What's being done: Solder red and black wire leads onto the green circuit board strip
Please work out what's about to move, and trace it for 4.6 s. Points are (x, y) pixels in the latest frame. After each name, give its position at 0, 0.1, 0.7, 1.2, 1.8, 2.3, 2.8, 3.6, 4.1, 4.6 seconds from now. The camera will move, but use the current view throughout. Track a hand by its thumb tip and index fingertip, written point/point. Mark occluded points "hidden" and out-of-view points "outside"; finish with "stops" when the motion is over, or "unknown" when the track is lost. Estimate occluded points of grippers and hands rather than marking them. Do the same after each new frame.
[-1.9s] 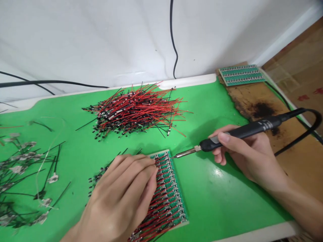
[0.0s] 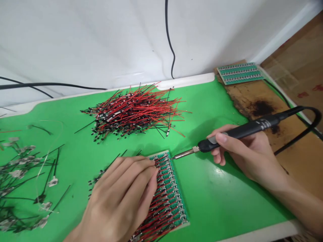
black wire lead with metal tab: (56, 168) (56, 168) (56, 168) (56, 168) (72, 163) (83, 159) (100, 165) (145, 180) (161, 167) (164, 164)
left hand: (152, 174)/(159, 174) (152, 173)/(160, 174) (151, 174)/(158, 175) (152, 173)/(160, 170) (82, 131)/(85, 124) (70, 157)/(81, 155) unknown
right hand: (213, 136)/(209, 140) (213, 135)/(210, 140) (216, 136)/(212, 143) (219, 132)/(214, 140) (220, 136)/(212, 142) (221, 138)/(213, 143) (221, 136)/(212, 142) (216, 137)/(210, 144) (212, 138)/(207, 143) (213, 137)/(207, 143)

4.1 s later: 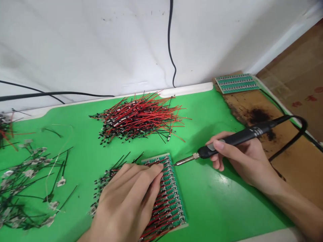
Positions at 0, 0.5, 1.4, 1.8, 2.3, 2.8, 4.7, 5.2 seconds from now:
black wire lead with metal tab: (163, 169) (165, 167) (165, 168) (165, 168) (165, 168) (164, 168) (142, 175) (142, 175)
black wire lead with metal tab: (64, 169) (64, 169) (64, 169) (64, 169) (64, 169) (64, 169) (64, 169) (48, 208)
thin silver solder wire: (50, 169) (50, 169) (50, 169) (50, 169) (50, 169) (50, 169) hidden (53, 159)
left hand: (153, 178)/(163, 177) (153, 181)/(167, 176) (159, 178)/(166, 178) (161, 179)/(168, 174) (159, 177)/(166, 176) (156, 178)/(166, 174) (39, 199)/(48, 195) (36, 191)/(46, 187)
right hand: (210, 143)/(206, 148) (211, 142)/(206, 148) (210, 143)/(207, 149) (212, 143)/(208, 149) (213, 143)/(209, 149) (216, 140)/(211, 147) (208, 144)/(207, 151) (210, 144)/(207, 150)

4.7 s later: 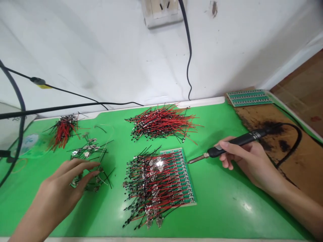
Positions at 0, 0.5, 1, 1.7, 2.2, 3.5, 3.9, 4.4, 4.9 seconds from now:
black wire lead with metal tab: (105, 176) (98, 177) (128, 170) (176, 160) (166, 166) (168, 164) stops

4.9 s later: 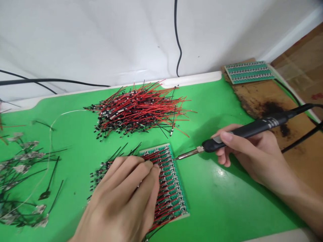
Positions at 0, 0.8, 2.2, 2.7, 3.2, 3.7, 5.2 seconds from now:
black wire lead with metal tab: (152, 167) (153, 167) (144, 171) (144, 171) hidden hidden hidden
black wire lead with metal tab: (51, 179) (51, 179) hidden (50, 179) (127, 177) (145, 167) (152, 169)
left hand: (156, 178)/(162, 177) (154, 179)/(160, 178) (35, 181)/(38, 172) (37, 184)/(48, 187) (111, 185)/(126, 179) (150, 161)/(158, 164) (154, 173)/(162, 175)
right hand: (218, 136)/(214, 143) (218, 135)/(215, 142) (226, 138)/(220, 145) (224, 141)/(220, 147) (226, 135)/(219, 144) (224, 134)/(217, 145) (223, 134)/(218, 143)

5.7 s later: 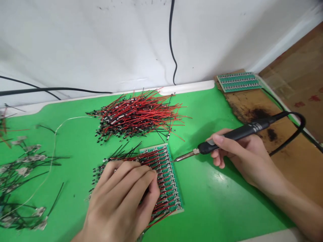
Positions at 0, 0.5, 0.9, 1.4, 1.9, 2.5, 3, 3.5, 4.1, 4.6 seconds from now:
black soldering iron: (228, 137) (228, 137) (228, 137) (228, 137) (228, 137) (230, 137) (231, 137) (229, 140) (233, 142) (234, 143)
black wire lead with metal tab: (150, 171) (150, 171) (150, 171) (150, 172) (150, 172) (150, 172) (149, 171) (143, 182) (143, 182) hidden
black wire lead with metal tab: (54, 203) (54, 203) (54, 203) (54, 203) (54, 203) (54, 203) (54, 203) (54, 203) (87, 196) (169, 177)
left hand: (151, 177)/(160, 179) (152, 175)/(160, 178) (150, 176)/(159, 177) (172, 186)/(169, 176) (152, 176)/(158, 177) (153, 177)/(160, 177) (155, 174)/(162, 177) (41, 209)/(46, 196) (64, 202)/(76, 195) (161, 179)/(173, 174)
right hand: (211, 137)/(209, 146) (210, 139)/(209, 146) (210, 138)/(209, 146) (210, 138)/(209, 146) (210, 139)/(209, 147) (214, 138)/(212, 147) (213, 136)/(211, 147) (214, 139)/(212, 148) (215, 140)/(212, 148) (219, 143)/(212, 150)

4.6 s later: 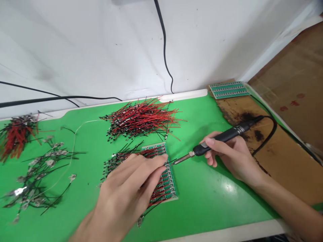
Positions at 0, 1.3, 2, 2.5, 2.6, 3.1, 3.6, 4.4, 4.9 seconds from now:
left hand: (158, 166)/(167, 161) (153, 165)/(160, 162) (152, 166)/(160, 164) (153, 167)/(159, 162) (152, 166)/(159, 162) (152, 166)/(160, 161) (152, 167)/(160, 160) (152, 166)/(159, 161) (153, 166)/(161, 162)

